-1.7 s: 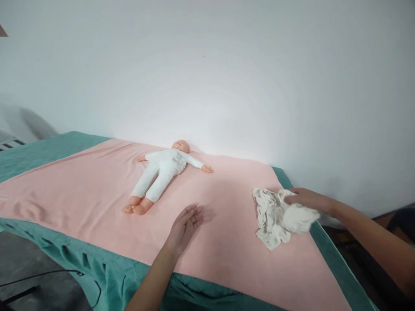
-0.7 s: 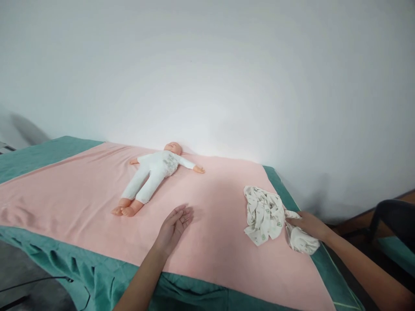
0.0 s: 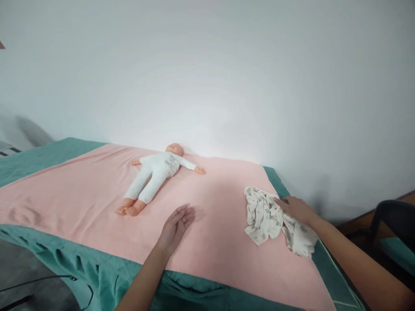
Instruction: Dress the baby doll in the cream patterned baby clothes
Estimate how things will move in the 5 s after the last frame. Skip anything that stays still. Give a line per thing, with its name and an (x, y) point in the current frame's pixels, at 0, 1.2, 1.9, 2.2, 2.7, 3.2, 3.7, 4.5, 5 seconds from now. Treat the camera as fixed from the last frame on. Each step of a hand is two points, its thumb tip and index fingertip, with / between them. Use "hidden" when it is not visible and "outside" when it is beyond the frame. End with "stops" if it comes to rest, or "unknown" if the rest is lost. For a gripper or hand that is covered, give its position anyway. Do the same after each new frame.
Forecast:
cream patterned baby shirt: (263, 214) (222, 187) (237, 189) (243, 201) (223, 220) (221, 195) (228, 200) (215, 221) (220, 208)
right hand: (275, 201)/(281, 202) (245, 169)/(239, 169) (241, 161)/(233, 157) (238, 165)/(230, 164) (216, 199)/(217, 188) (258, 181)/(245, 180) (270, 185)/(263, 182) (227, 199)/(231, 195) (229, 186)/(236, 181)

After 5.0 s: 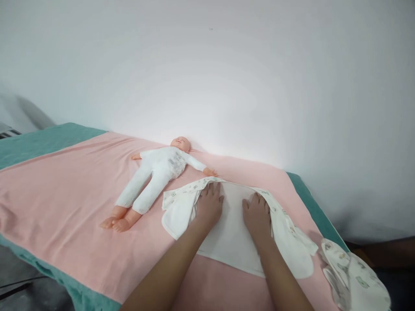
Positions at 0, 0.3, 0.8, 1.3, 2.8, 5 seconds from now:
baby doll with white cloth body: (163, 166) (163, 166) (163, 166) (163, 166) (163, 166) (250, 207)
cream patterned baby shirt: (233, 224) (234, 213) (231, 212) (237, 214) (229, 212) (217, 218)
left hand: (221, 195)/(218, 182) (224, 186)/(220, 177) (225, 189)/(221, 179) (229, 199)/(226, 188) (150, 242)/(154, 214) (214, 192)/(212, 184)
right hand: (247, 199)/(256, 192) (247, 191)/(256, 186) (239, 192)/(243, 184) (244, 197)/(252, 188) (242, 248)/(246, 223) (239, 169)/(241, 168)

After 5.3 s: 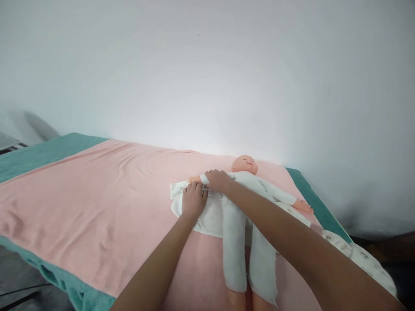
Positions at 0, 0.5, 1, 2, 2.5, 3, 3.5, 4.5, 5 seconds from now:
baby doll with white cloth body: (246, 203) (250, 212) (249, 213) (250, 203) (238, 202) (236, 201) (234, 201) stops
cream patterned baby shirt: (211, 213) (216, 212) (216, 214) (214, 211) (212, 196) (223, 187) (223, 190) (222, 197) (225, 196)
left hand: (206, 190)/(203, 186) (193, 184)/(196, 183) (190, 180)/(192, 183) (205, 184)/(205, 180) (229, 167)/(229, 169) (254, 198)/(255, 195) (217, 212)/(218, 198) (200, 177)/(205, 178) (180, 174)/(171, 169)
right hand: (204, 185)/(206, 177) (207, 184)/(215, 181) (209, 185)/(215, 181) (276, 187)/(276, 186) (258, 184)/(258, 177) unknown

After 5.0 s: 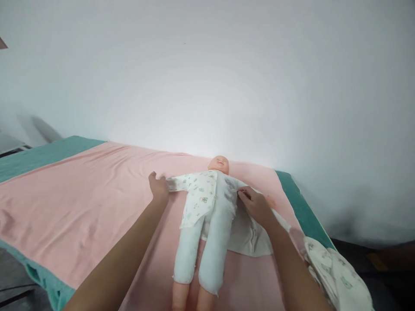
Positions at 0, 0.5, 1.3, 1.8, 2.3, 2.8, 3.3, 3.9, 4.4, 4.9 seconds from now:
cream patterned baby shirt: (207, 198) (237, 217) (240, 213) (233, 208) (225, 203) (212, 201) (216, 193) (205, 197) (208, 198) (209, 201)
left hand: (165, 176)/(157, 171) (252, 188)/(256, 181) (244, 185)/(249, 182) (247, 198)/(246, 190) (229, 175)/(229, 175) (225, 178)/(229, 172) (222, 172)/(224, 170) (190, 203)/(193, 191) (189, 223)/(199, 213) (191, 228)/(200, 223)
right hand: (240, 192)/(238, 193) (254, 210)/(250, 204) (275, 187)/(274, 190) unknown

